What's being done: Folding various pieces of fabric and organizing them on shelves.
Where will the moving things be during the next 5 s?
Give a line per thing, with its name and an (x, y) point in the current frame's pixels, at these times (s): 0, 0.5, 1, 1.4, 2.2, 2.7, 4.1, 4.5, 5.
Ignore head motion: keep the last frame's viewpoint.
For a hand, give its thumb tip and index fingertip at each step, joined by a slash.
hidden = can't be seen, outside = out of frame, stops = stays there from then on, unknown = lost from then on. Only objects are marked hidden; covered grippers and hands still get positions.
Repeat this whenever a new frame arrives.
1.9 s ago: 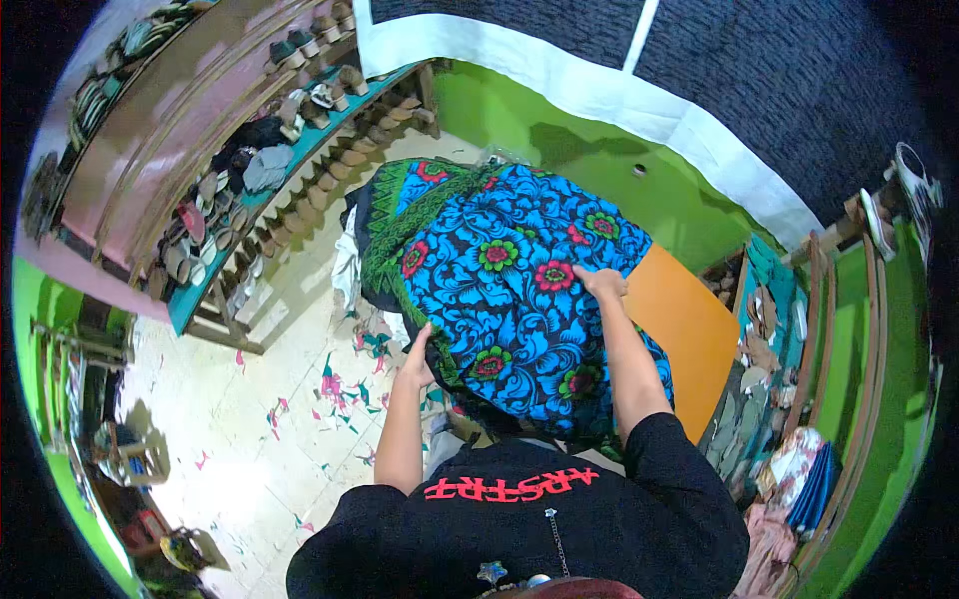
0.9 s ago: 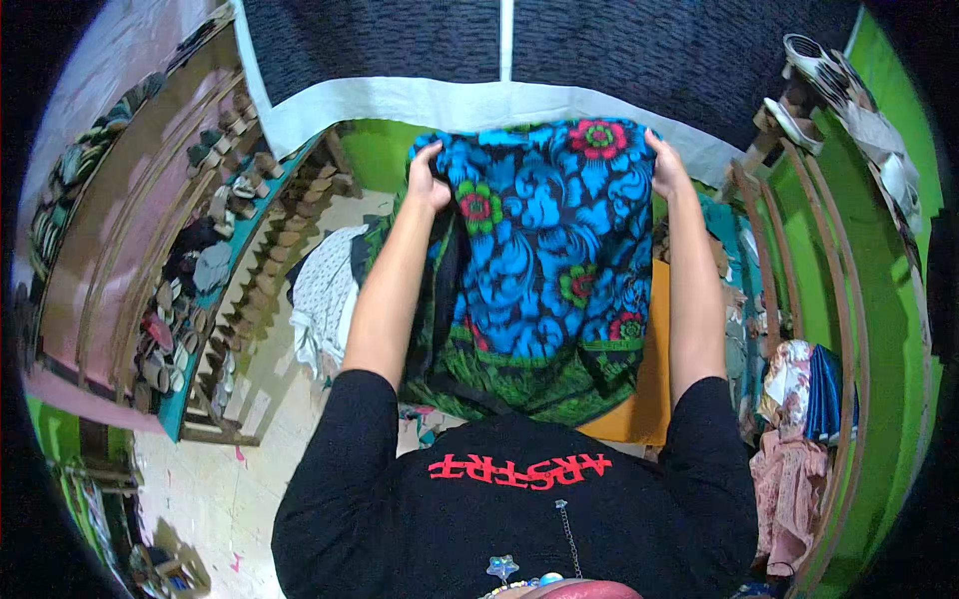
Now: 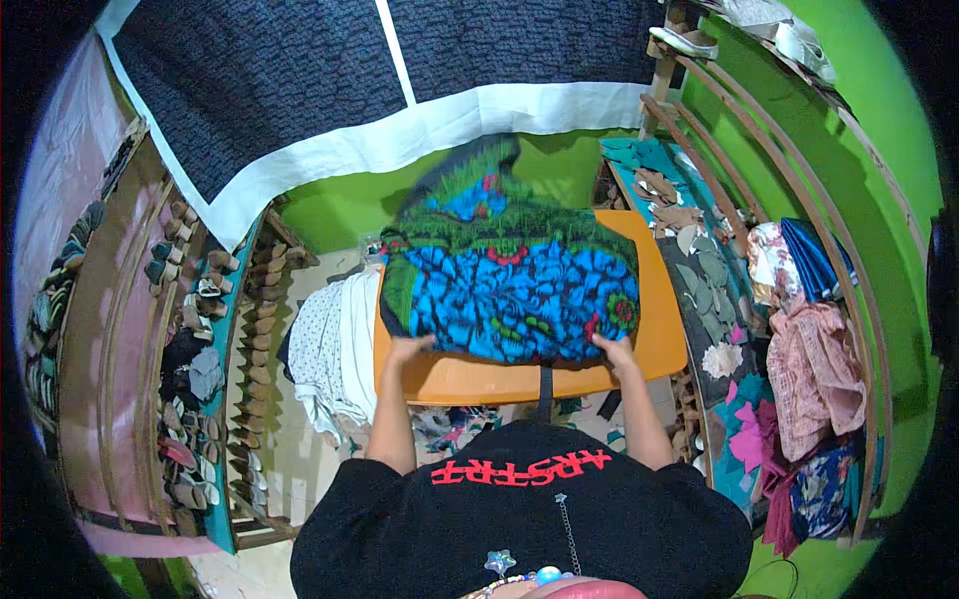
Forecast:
blue and green floral fabric: (509, 277) (510, 319) (511, 335) (496, 322) (518, 296) (513, 305) (497, 304) (485, 302) (508, 340)
left hand: (432, 339)/(420, 319) (412, 377)/(407, 361) (365, 372)/(338, 378) (514, 302)/(513, 260) (455, 322)/(454, 304) (420, 294)/(411, 276) (391, 369)/(390, 400) (430, 386)/(433, 400) (409, 395)/(414, 390)
right hand: (593, 335)/(603, 319) (615, 374)/(621, 367) (661, 367)/(642, 351) (574, 369)/(558, 336) (641, 335)/(611, 286) (611, 321)/(605, 305) (618, 301)/(615, 309) (588, 301)/(604, 301) (635, 375)/(648, 362)

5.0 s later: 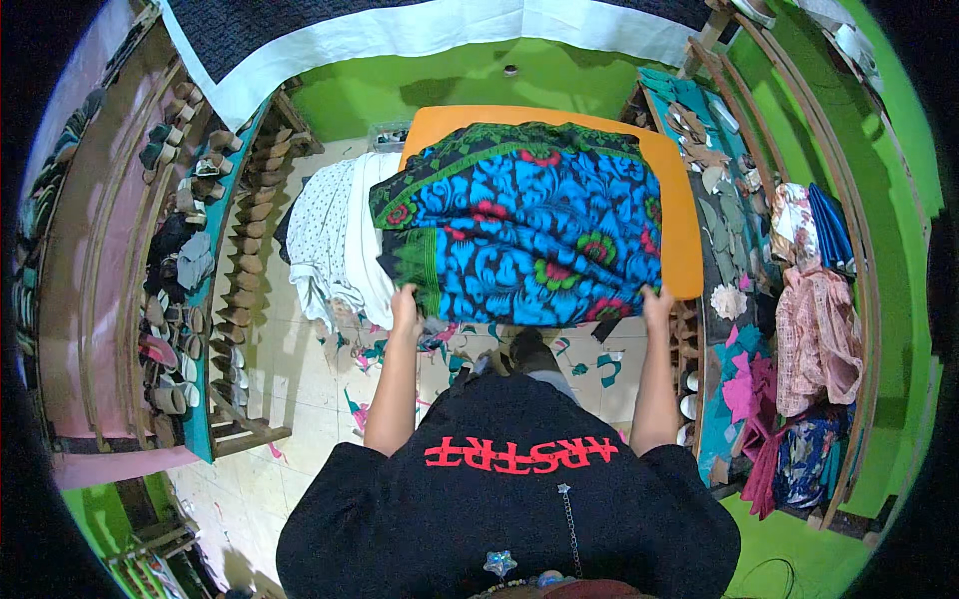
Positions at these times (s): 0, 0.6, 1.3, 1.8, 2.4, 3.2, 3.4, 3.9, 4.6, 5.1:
blue and green floral fabric: (521, 232) (522, 236) (538, 196) (533, 178) (523, 184) (532, 170) (561, 177) (568, 176) (567, 183) (570, 198)
left hand: (411, 285)/(416, 281) (407, 274)/(415, 271) (400, 193)/(411, 190) (499, 176)/(473, 152) (451, 197)/(432, 190) (496, 177)/(494, 164) (532, 190)/(540, 175) (479, 150)/(497, 136) (477, 183)/(491, 169) (523, 222)/(526, 212)
right hand: (645, 286)/(658, 276) (638, 294)/(669, 295) (674, 215)/(663, 222) (566, 173)/(580, 140) (582, 183)/(595, 164) (485, 191)/(482, 173) (563, 211)/(577, 203) (525, 200)/(551, 183) (521, 243)/(560, 201) (541, 267)/(572, 246)

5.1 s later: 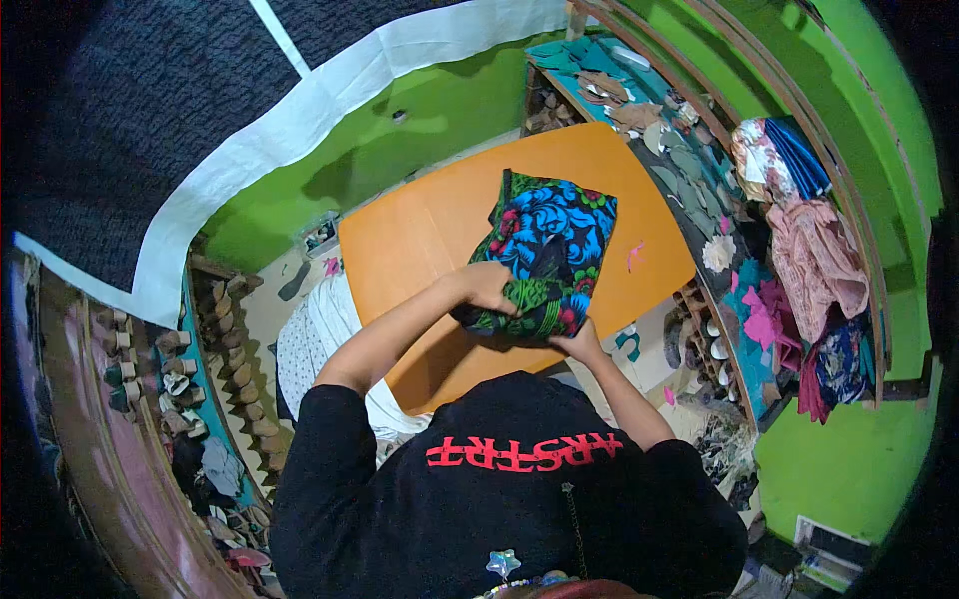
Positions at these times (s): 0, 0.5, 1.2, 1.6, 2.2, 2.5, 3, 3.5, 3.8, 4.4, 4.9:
blue and green floral fabric: (542, 258) (544, 252) (545, 258) (546, 244) (532, 255) (532, 248) (534, 244) (536, 251) (536, 252) (584, 230) (698, 104)
left hand: (514, 318)/(507, 297) (496, 259)/(497, 246) (493, 266)/(484, 275) (487, 241)/(466, 241) (493, 275)/(488, 234) (504, 217)/(493, 219) (536, 232)/(525, 210) (543, 235)/(523, 214) (544, 235)/(514, 216) (566, 213)/(567, 220) (687, 85)/(668, 76)
right hand: (547, 339)/(564, 299) (560, 292)/(593, 278) (526, 246)/(534, 249) (539, 324)/(543, 261) (544, 262)/(540, 246) (541, 202)/(546, 186) (558, 232)/(580, 209) (562, 239)/(584, 216) (567, 240)/(596, 214) (602, 253)/(613, 236) (700, 136)/(706, 128)

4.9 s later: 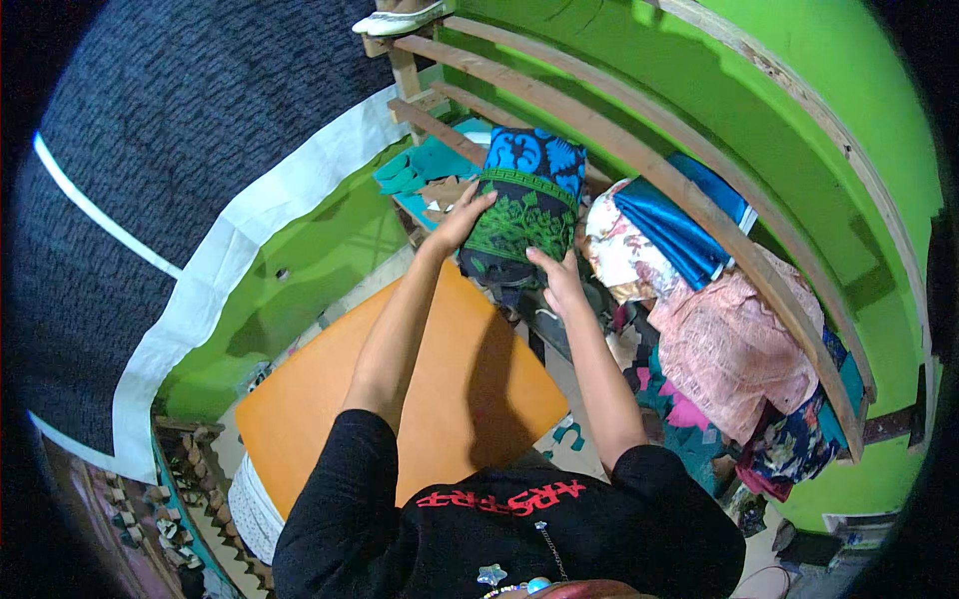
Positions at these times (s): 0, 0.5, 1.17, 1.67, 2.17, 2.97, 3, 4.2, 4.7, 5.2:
blue and green floral fabric: (524, 207) (556, 172) (586, 189) (568, 195) stops
white dotted fabric: (253, 509) (253, 509) (253, 509) (253, 509) (253, 509) (289, 537) (289, 536) (287, 510) (268, 522) (281, 521)
left hand: (495, 196)/(484, 182) (529, 158)/(517, 153) (582, 186)/(574, 153) (531, 248)/(521, 211) (382, 482)/(357, 467) (363, 564)/(354, 563) (363, 564)/(354, 563) (239, 540)/(247, 542) (188, 531)/(196, 531) (297, 556)/(292, 562)
right hand: (529, 255)/(547, 231) (548, 193)/(581, 201) (528, 266)/(554, 251) (510, 308)/(514, 297) (403, 459)/(401, 437) (352, 557)/(324, 540) (352, 557)/(324, 540) (327, 555)/(328, 546) (295, 530)/(287, 516) (287, 525)/(284, 494)

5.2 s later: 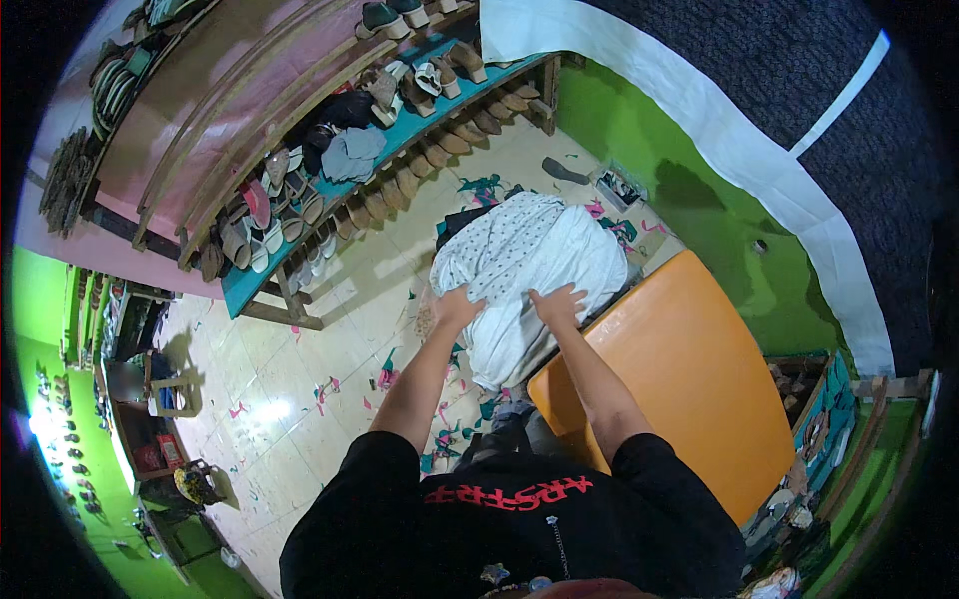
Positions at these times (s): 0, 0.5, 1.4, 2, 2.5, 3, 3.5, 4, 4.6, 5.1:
white dotted fabric: (524, 277) (528, 268) (506, 174) (460, 191) (515, 271) (527, 260) (528, 264) (497, 269) (455, 321) (424, 346)
left hand: (483, 305)/(464, 289) (472, 206)/(481, 207) outside (202, 74)/(226, 45) (462, 304)/(461, 296) (541, 290)/(519, 253) (454, 248)/(443, 246) (481, 275)/(474, 254) (419, 319)/(433, 307) (376, 334)/(356, 298)
right hand: (531, 297)/(571, 290) (532, 301)/(547, 268) (554, 288)/(562, 259) (532, 280)/(551, 278) (542, 273)/(569, 242) (579, 274)/(586, 267) (610, 275)/(597, 267) (529, 298)/(514, 265) (466, 370)/(438, 355) (434, 377)/(444, 336)

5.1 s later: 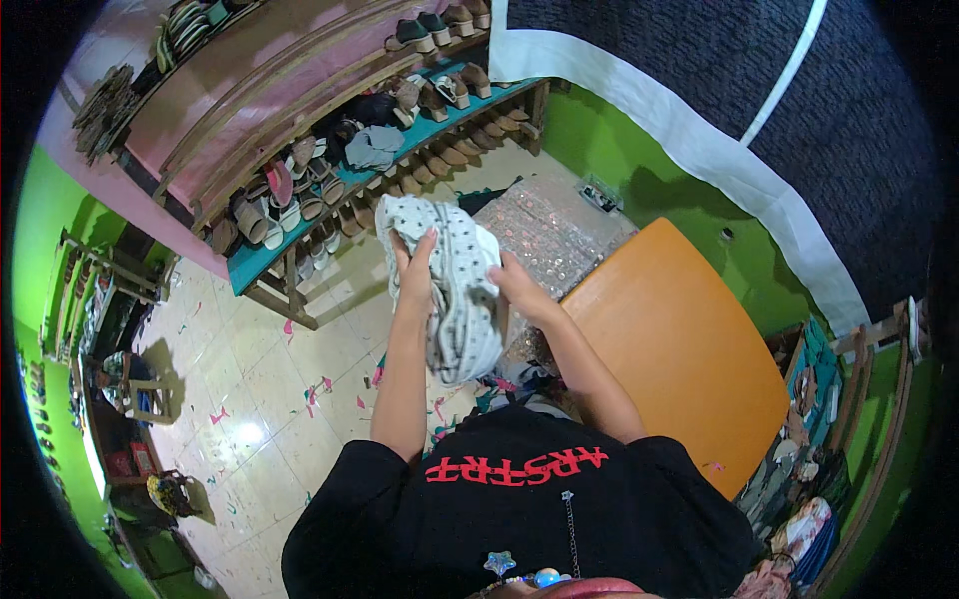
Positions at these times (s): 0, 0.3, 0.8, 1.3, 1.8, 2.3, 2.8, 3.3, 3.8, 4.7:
white dotted fabric: (453, 282) (513, 258) (743, 257) (674, 347) (671, 347) (675, 350) (786, 296) (706, 343) (706, 348) (811, 368)
left hand: (432, 235)/(404, 223) (509, 214)/(462, 173) (773, 175)/(758, 107) (611, 328)/(599, 304) (612, 330)/(602, 341) (614, 324)/(612, 317) (717, 133)/(729, 136) (606, 290)/(602, 282) (636, 251)/(647, 263) (713, 88)/(744, 101)
right hand: (482, 270)/(482, 251) (550, 264)/(545, 259) (766, 361)/(762, 341) (684, 449)/(676, 449) (708, 402)/(721, 404) (703, 429)/(704, 431) (880, 385)/(882, 364) (735, 457)/(728, 445) (749, 439)/(738, 430) (878, 460)/(877, 432)

